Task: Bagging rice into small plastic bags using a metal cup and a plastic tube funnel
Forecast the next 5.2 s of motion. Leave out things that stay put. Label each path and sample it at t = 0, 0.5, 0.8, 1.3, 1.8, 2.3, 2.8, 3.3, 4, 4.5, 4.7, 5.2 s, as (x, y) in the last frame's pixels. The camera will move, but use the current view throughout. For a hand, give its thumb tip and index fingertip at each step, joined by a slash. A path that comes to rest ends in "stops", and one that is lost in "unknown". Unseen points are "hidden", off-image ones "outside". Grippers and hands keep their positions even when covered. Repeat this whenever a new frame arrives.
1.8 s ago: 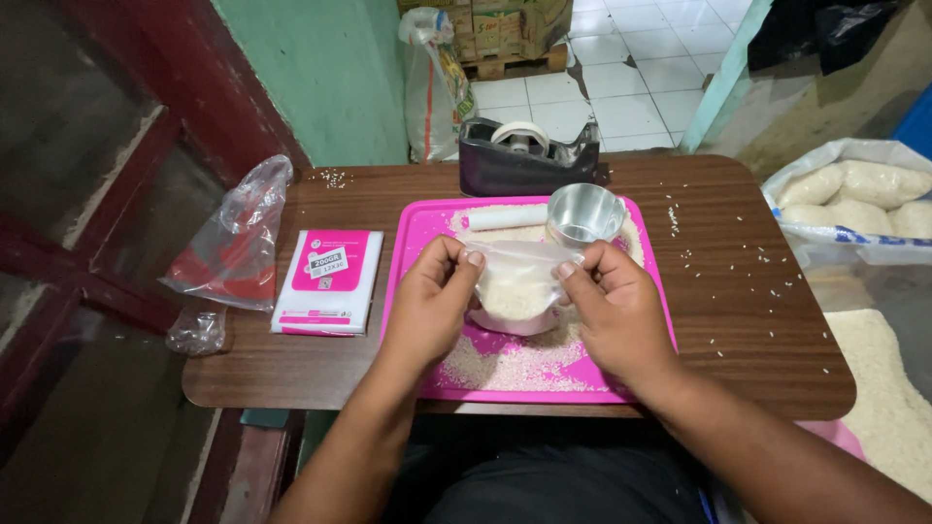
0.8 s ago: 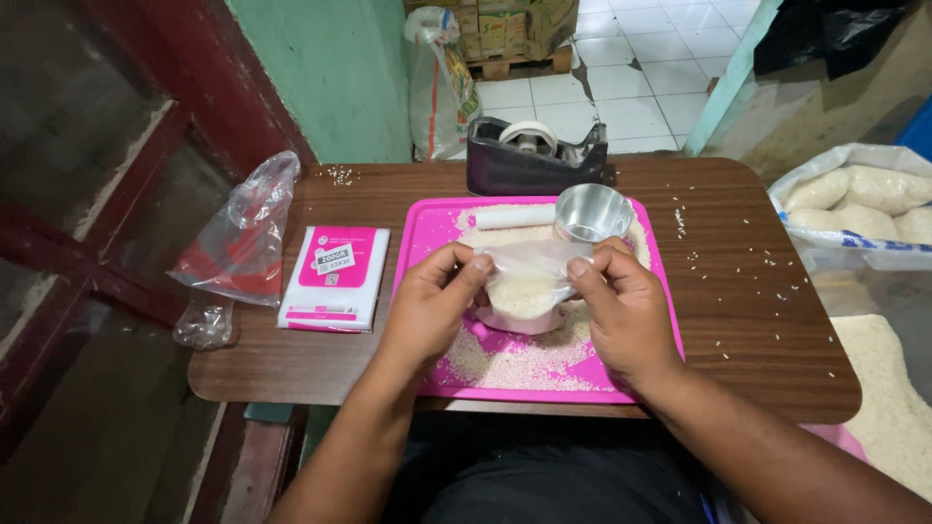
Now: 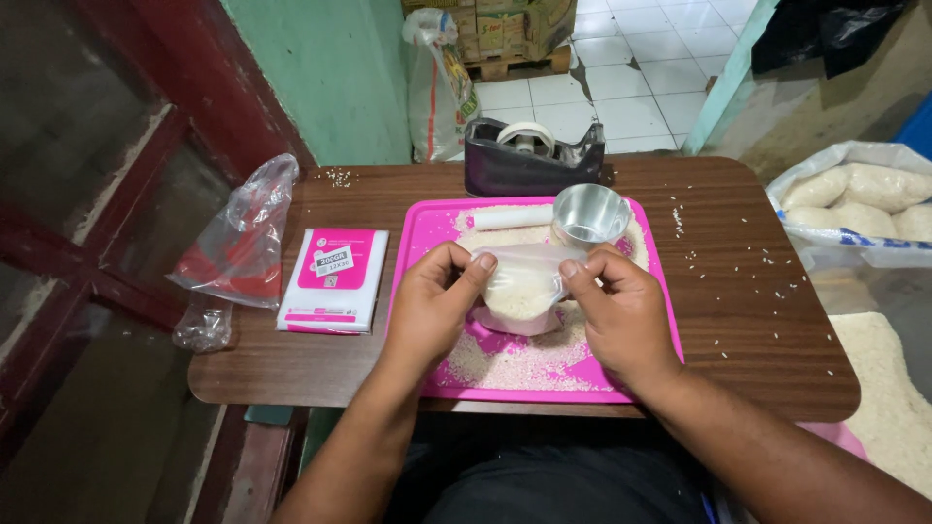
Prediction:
small clear plastic bag of rice: (520, 293) (520, 291) (517, 292) (520, 287) (519, 286) (511, 282) (514, 286) (511, 285) (514, 297) (522, 275) (524, 274) (531, 280)
left hand: (489, 260)/(482, 276) (484, 259)/(465, 260) (482, 253)/(475, 262) (488, 247)/(484, 259) (499, 236)/(496, 253) (510, 232)/(504, 244) (512, 243)/(510, 253) (510, 227)/(513, 246) (520, 275)/(524, 274) (522, 314)/(527, 309) (521, 308)/(521, 305) (498, 311)/(512, 299)
right hand: (565, 265)/(574, 295) (563, 267)/(583, 257) (563, 265)/(586, 260) (562, 313)/(568, 294) (555, 311)/(554, 301) (532, 327)/(525, 308) (537, 334)/(543, 330) (533, 338)/(531, 327) (539, 338)/(527, 322) (557, 341)/(540, 313) (566, 337)/(548, 313) (643, 296)/(649, 267)

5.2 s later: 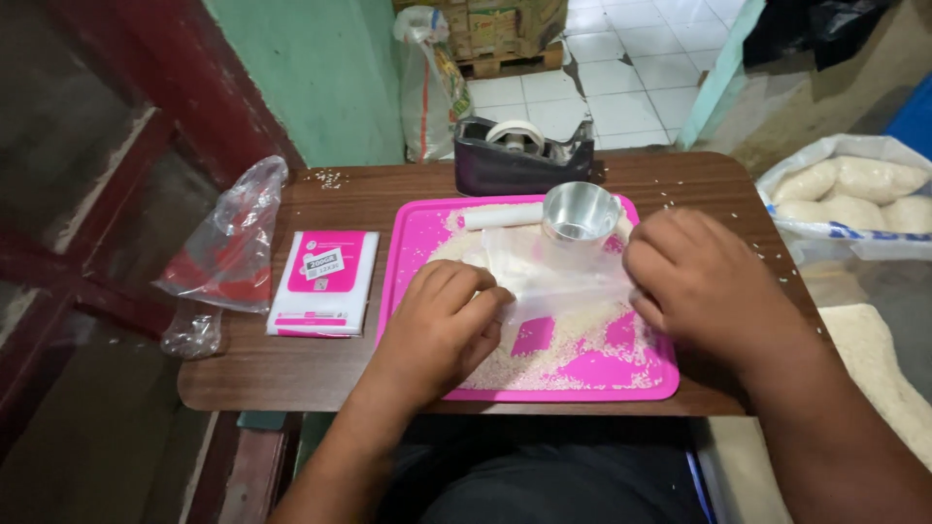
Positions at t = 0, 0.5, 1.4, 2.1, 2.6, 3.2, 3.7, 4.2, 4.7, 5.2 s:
left hand: (492, 311)/(505, 299) (515, 308)/(503, 301) (509, 293)/(508, 292) (501, 288)/(509, 273) (506, 296)/(507, 278) (508, 290)/(505, 282) (497, 276)/(483, 282) (494, 274)/(479, 281) (499, 275)/(483, 281) (496, 279)/(482, 250)
right hand: (637, 293)/(642, 263) (620, 316)/(610, 280) (640, 282)/(614, 233) (609, 305)/(603, 299) (530, 294)/(530, 279) (550, 287)/(545, 274) (594, 261)/(599, 258) (651, 241)/(632, 231) (630, 256)/(636, 204) (668, 235)/(643, 215)

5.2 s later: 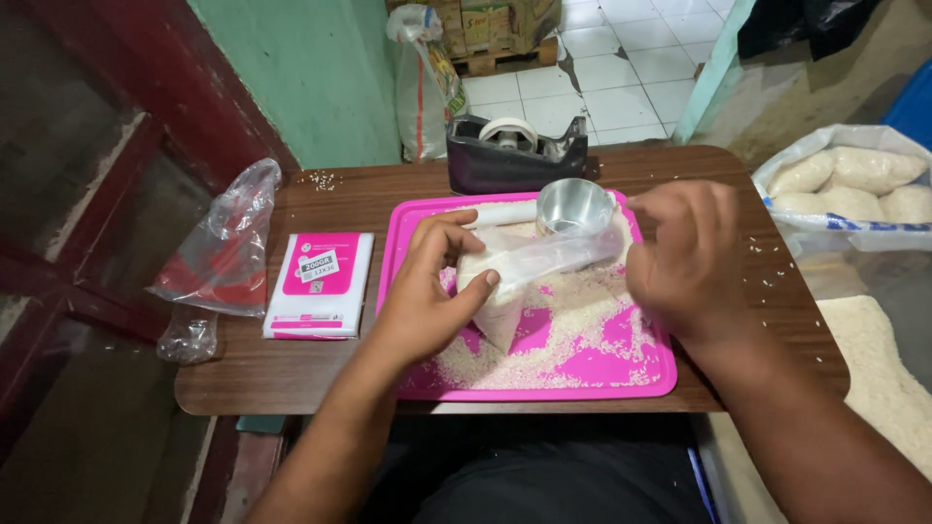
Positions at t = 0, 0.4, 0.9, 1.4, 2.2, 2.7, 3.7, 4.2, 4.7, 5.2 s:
small clear plastic bag of rice: (505, 281) (493, 281) (494, 271) (495, 268) (494, 268) (490, 270) (500, 283) (498, 283) (512, 288) (520, 286)
left hand: (490, 279)/(476, 250) (493, 274)/(484, 229) (491, 270)/(492, 243) (484, 249)/(488, 242) (486, 236)/(491, 227) (482, 219)/(490, 201) (486, 271)/(507, 250) (499, 298)/(507, 260) (513, 316)/(516, 273) (513, 317)/(504, 273)
right hand: (662, 231)/(636, 211) (513, 318)/(500, 294) (499, 339)/(475, 310) (507, 332)/(470, 298) (507, 322)/(470, 295) (504, 321)/(472, 297) (497, 325)/(479, 300) (533, 314)/(512, 299) (555, 293)/(513, 237) (540, 306)/(542, 248)

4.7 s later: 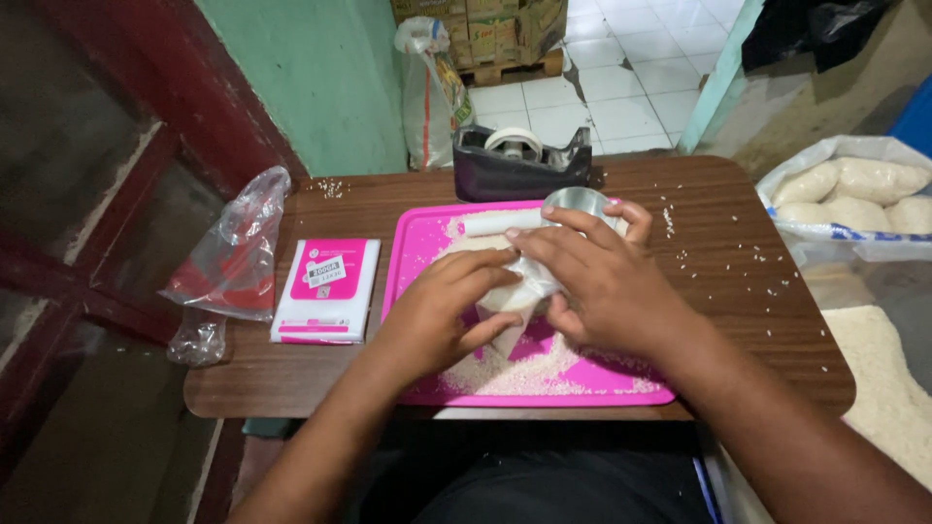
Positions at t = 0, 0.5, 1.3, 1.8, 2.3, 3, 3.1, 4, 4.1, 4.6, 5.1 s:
small clear plastic bag of rice: (515, 293) (523, 290) (515, 294) (510, 291) (503, 294) (498, 291) (497, 295) (493, 296) stops
left hand: (516, 319)/(519, 277) (516, 320)/(507, 278) (491, 310)/(500, 273) (490, 310)/(497, 270) (485, 306)/(486, 270) (472, 270)/(481, 258) (477, 273)/(486, 271) (464, 299)/(471, 281) (462, 298)/(470, 280) (470, 297)/(477, 260) (474, 303)/(472, 274)
right hand: (558, 298)/(517, 241) (543, 310)/(545, 253) (561, 282)/(536, 278) (592, 284)/(594, 269) (566, 312)/(570, 284) (551, 332)/(533, 258) (536, 314)/(514, 271) (494, 302)/(482, 275) (492, 304)/(481, 281) (505, 307)/(487, 291) (507, 294)/(491, 274)

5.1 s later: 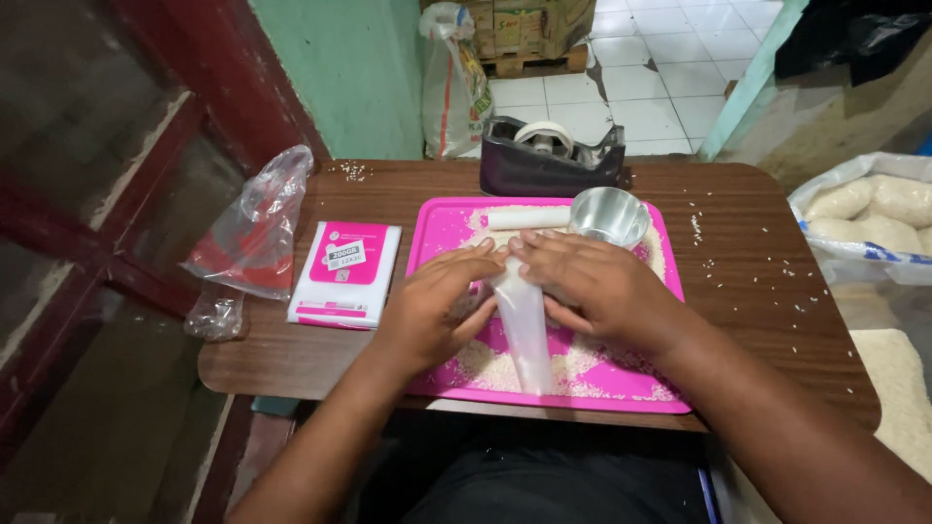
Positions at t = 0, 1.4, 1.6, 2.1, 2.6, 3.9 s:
small clear plastic bag of rice: (515, 297) (512, 277) (515, 283) (515, 282) stops
left hand: (500, 300)/(502, 271) (508, 279)/(496, 258) (504, 272)/(493, 260) (508, 258)/(508, 253) (510, 256)/(513, 241) (528, 215)/(509, 200)
right hand: (536, 294)/(522, 272) (526, 271)/(530, 248) (530, 267)/(528, 250) (525, 255)/(527, 250) (526, 262)/(533, 258) (519, 272)/(537, 266)

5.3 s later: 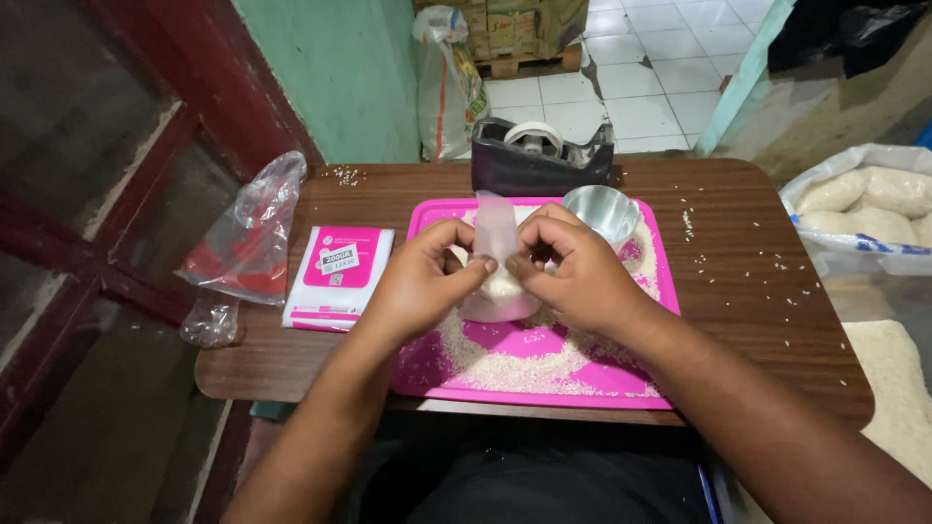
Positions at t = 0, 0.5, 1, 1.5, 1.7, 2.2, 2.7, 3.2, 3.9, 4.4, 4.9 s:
left hand: (480, 270)/(482, 253) (482, 274)/(489, 259) (487, 281)/(480, 272) (487, 265)/(483, 262) (489, 265)/(483, 261) (486, 273)/(486, 262) (486, 285)/(478, 271) (497, 276)/(481, 271) (490, 271)/(483, 255) (482, 280)/(484, 267) (493, 274)/(483, 275)

